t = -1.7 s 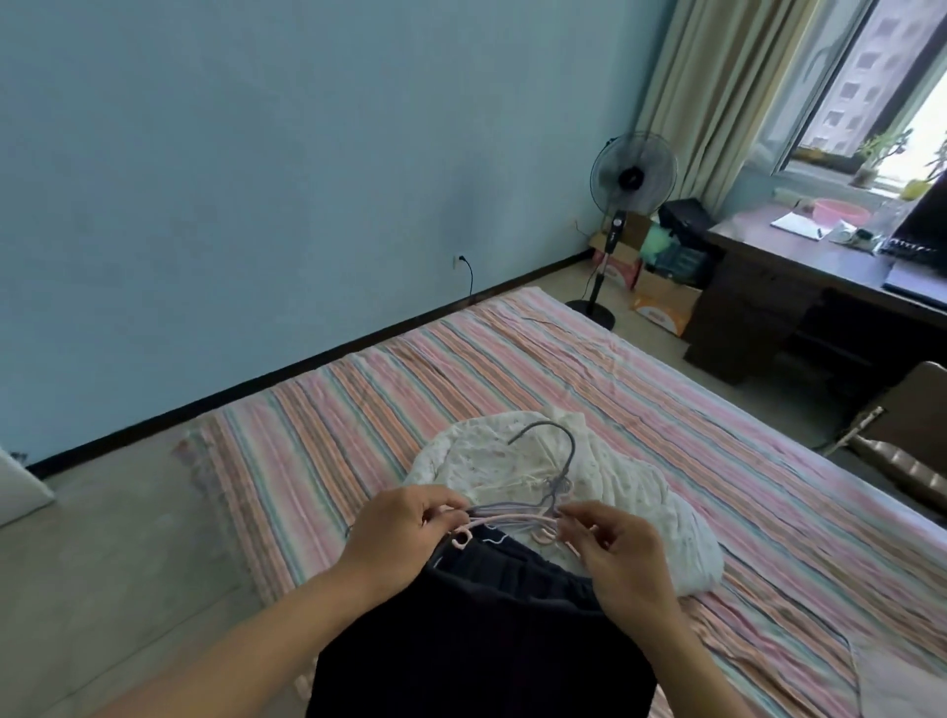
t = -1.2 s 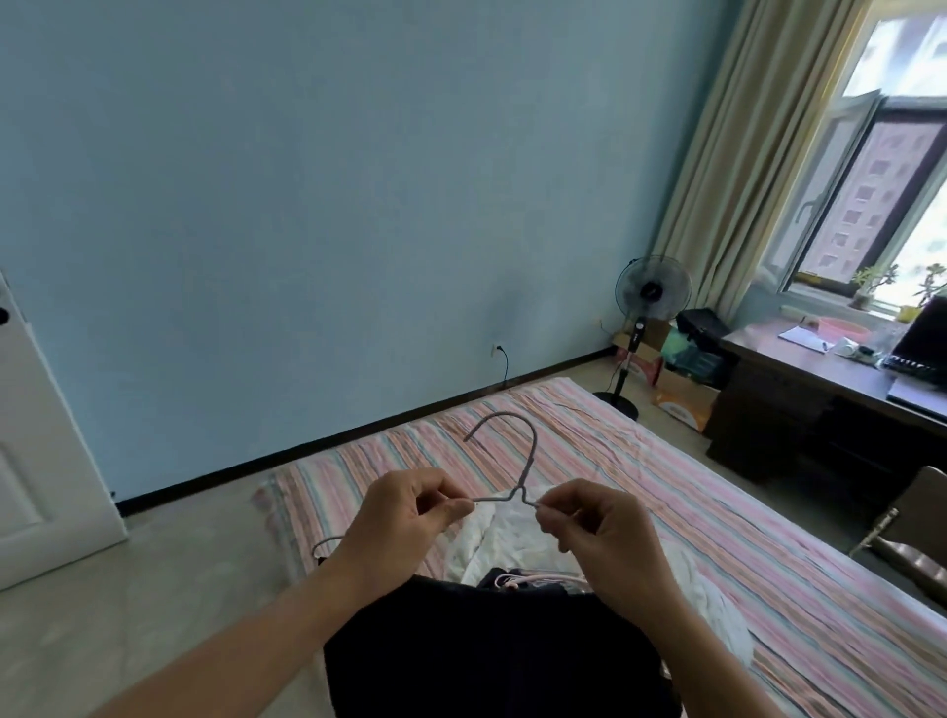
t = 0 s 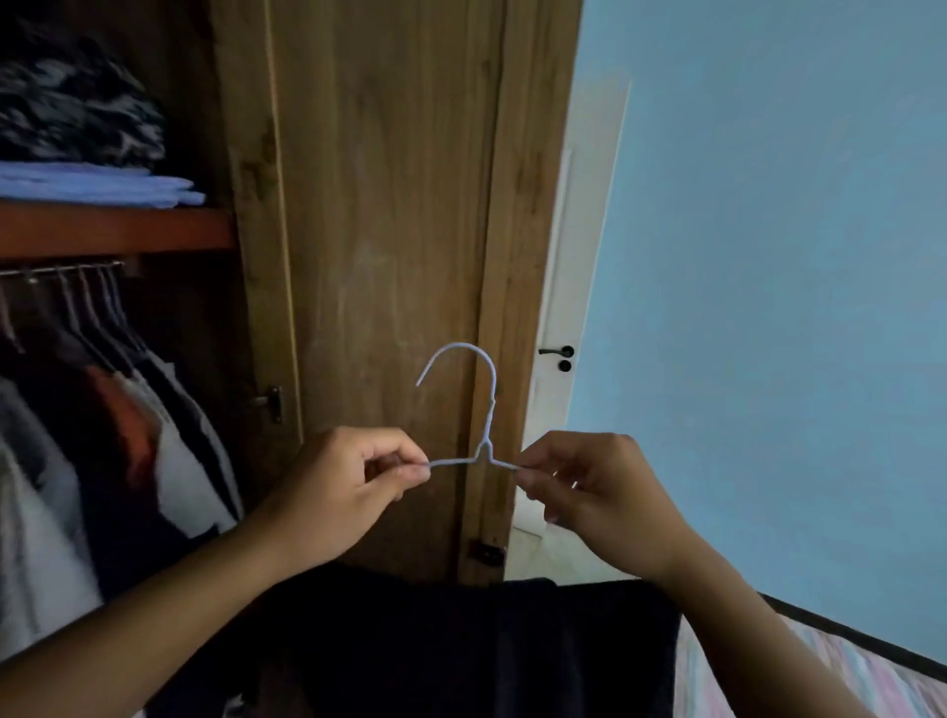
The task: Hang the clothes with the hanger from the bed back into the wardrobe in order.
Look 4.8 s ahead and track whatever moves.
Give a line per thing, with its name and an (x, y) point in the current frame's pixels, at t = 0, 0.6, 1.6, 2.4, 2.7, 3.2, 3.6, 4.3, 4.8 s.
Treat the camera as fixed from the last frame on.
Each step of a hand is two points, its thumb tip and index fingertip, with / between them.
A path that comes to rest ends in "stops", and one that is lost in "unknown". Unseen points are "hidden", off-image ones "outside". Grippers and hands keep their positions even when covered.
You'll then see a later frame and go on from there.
black trousers on a thin blue wire hanger: (481, 637) outside outside outside outside outside outside hidden hidden
left hand: (421, 469)/(424, 483) (20, 464)/(36, 480) outside outside outside outside (44, 434)/(45, 384) (352, 509)/(371, 436) (579, 565)/(591, 496)
right hand: (521, 472)/(519, 482) (151, 472)/(143, 488) outside outside outside outside (94, 439)/(104, 402) (395, 512)/(407, 461) (612, 559)/(623, 503)

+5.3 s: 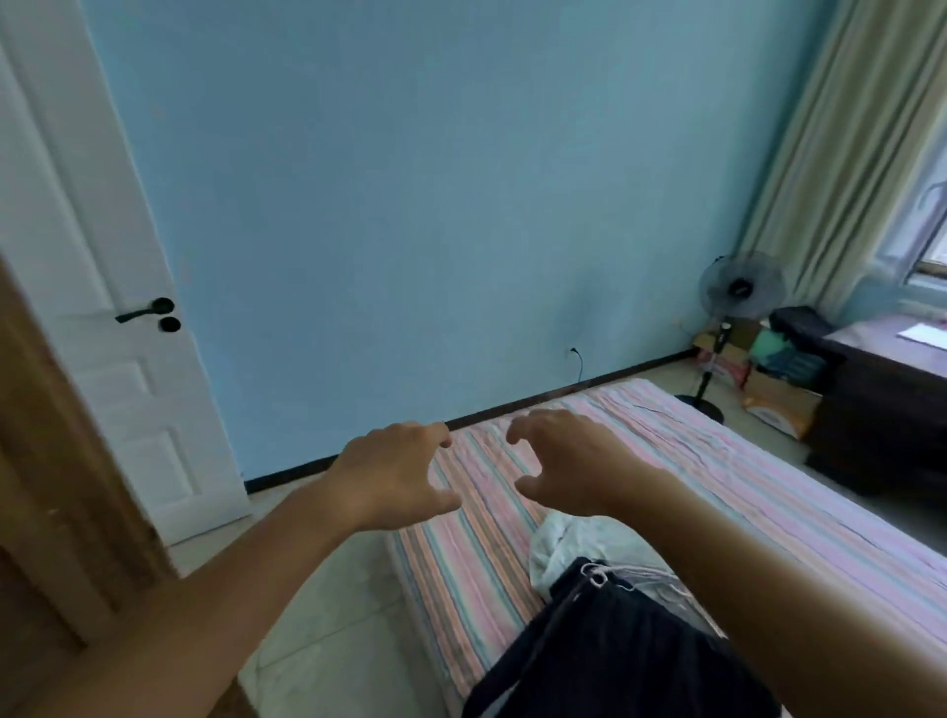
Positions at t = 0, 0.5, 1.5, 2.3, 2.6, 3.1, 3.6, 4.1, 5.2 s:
black trousers on a thick pink plastic hanger: (629, 659) (629, 659) (629, 659) (681, 621) (688, 609) (696, 580) (685, 568) (627, 624) (231, 716)
left hand: (466, 495)/(456, 439) (574, 509)/(571, 466) (646, 541)/(645, 539) (624, 592)/(617, 568) (627, 584)/(621, 561) (639, 557)/(643, 552) (643, 530)/(642, 527) (600, 515)/(606, 493) outside
right hand: (515, 476)/(505, 432) (669, 522)/(670, 485) (777, 587)/(765, 565) (729, 639)/(738, 620) (757, 628)/(753, 623) (755, 601)/(756, 603) (730, 545)/(737, 553) (691, 514)/(693, 516) (154, 599)/(145, 597)

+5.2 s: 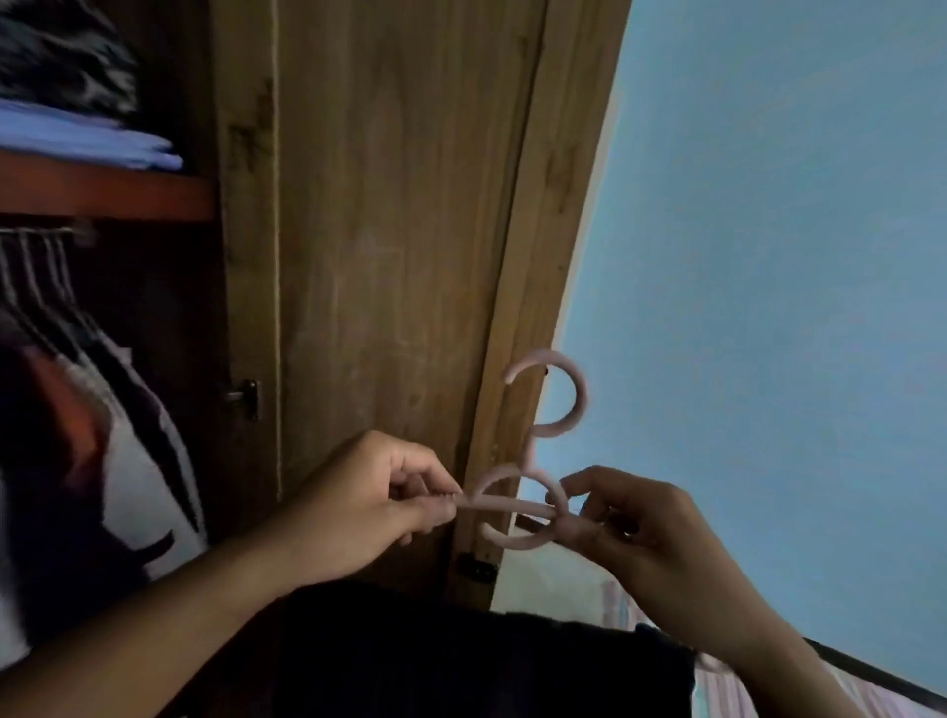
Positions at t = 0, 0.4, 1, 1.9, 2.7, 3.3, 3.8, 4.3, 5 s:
black trousers on a thick pink plastic hanger: (481, 651) (270, 635) outside outside outside outside outside outside outside
left hand: (458, 505)/(465, 507) (289, 480)/(299, 469) outside outside outside outside outside outside (217, 448)/(207, 419)
right hand: (555, 520)/(551, 516) (386, 472)/(381, 481) (61, 458)/(59, 476) outside outside outside outside outside (221, 437)/(222, 437)

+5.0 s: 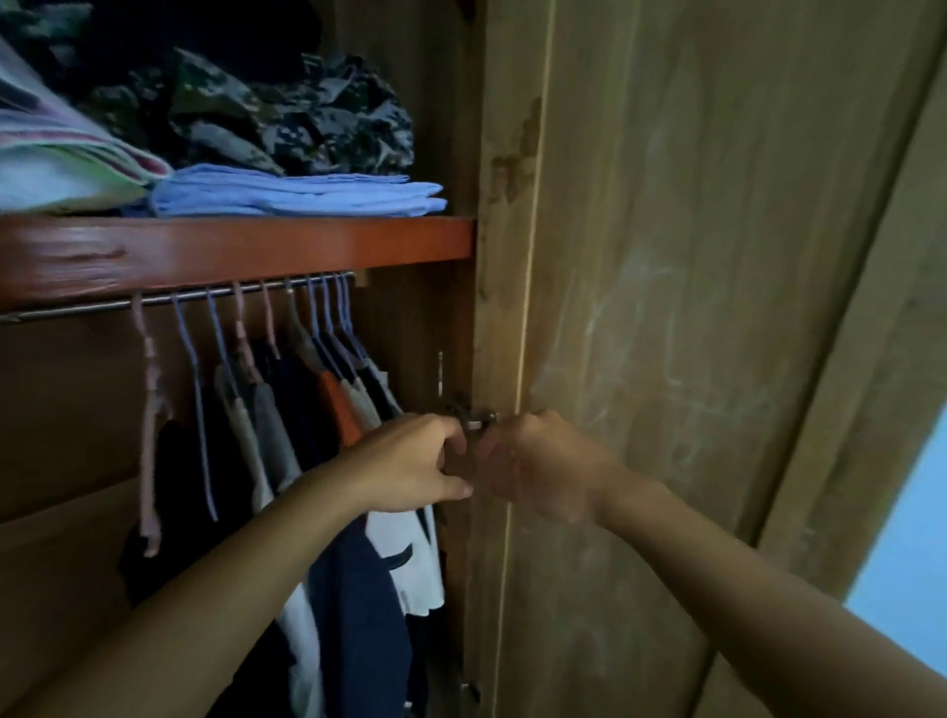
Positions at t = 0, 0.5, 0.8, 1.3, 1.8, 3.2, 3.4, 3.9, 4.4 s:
left hand: (476, 486)/(465, 453) (638, 594)/(640, 530) outside/(827, 651) outside unknown
right hand: (483, 477)/(482, 476) (685, 589)/(686, 562) outside/(917, 707) outside unknown

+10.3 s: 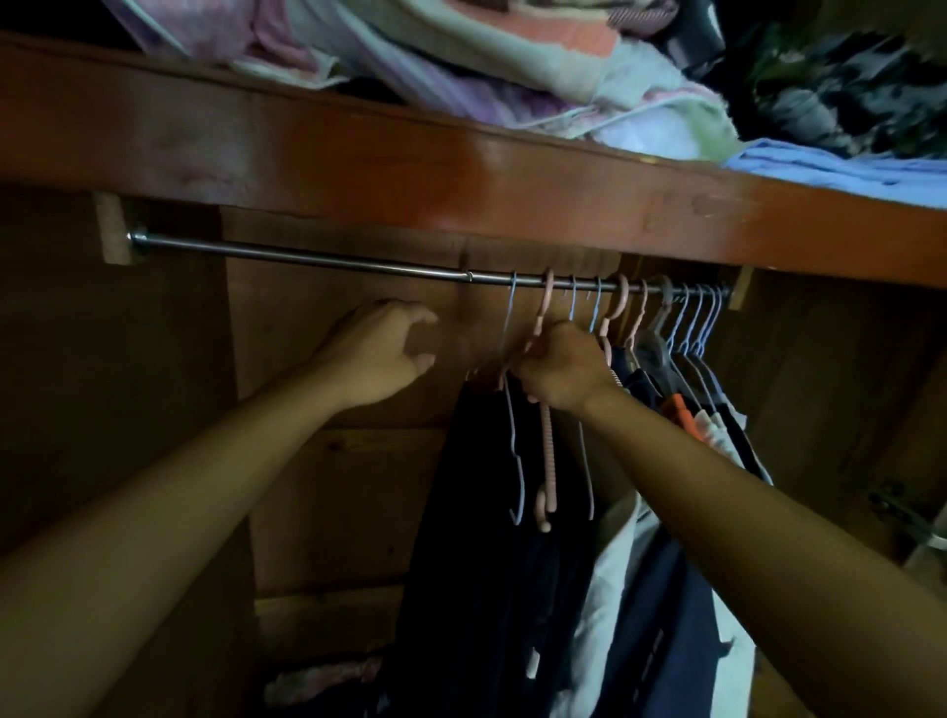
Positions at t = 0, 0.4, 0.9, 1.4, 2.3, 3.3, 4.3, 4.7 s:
black zippered trousers on a blue wire hanger: (462, 555) (499, 602) (499, 602) hidden hidden hidden hidden hidden
left hand: (433, 356)/(434, 311) (545, 396)/(541, 369) (750, 512)/(750, 438) outside unknown
right hand: (519, 358)/(526, 370) (588, 429)/(595, 421) (801, 545)/(800, 514) outside unknown

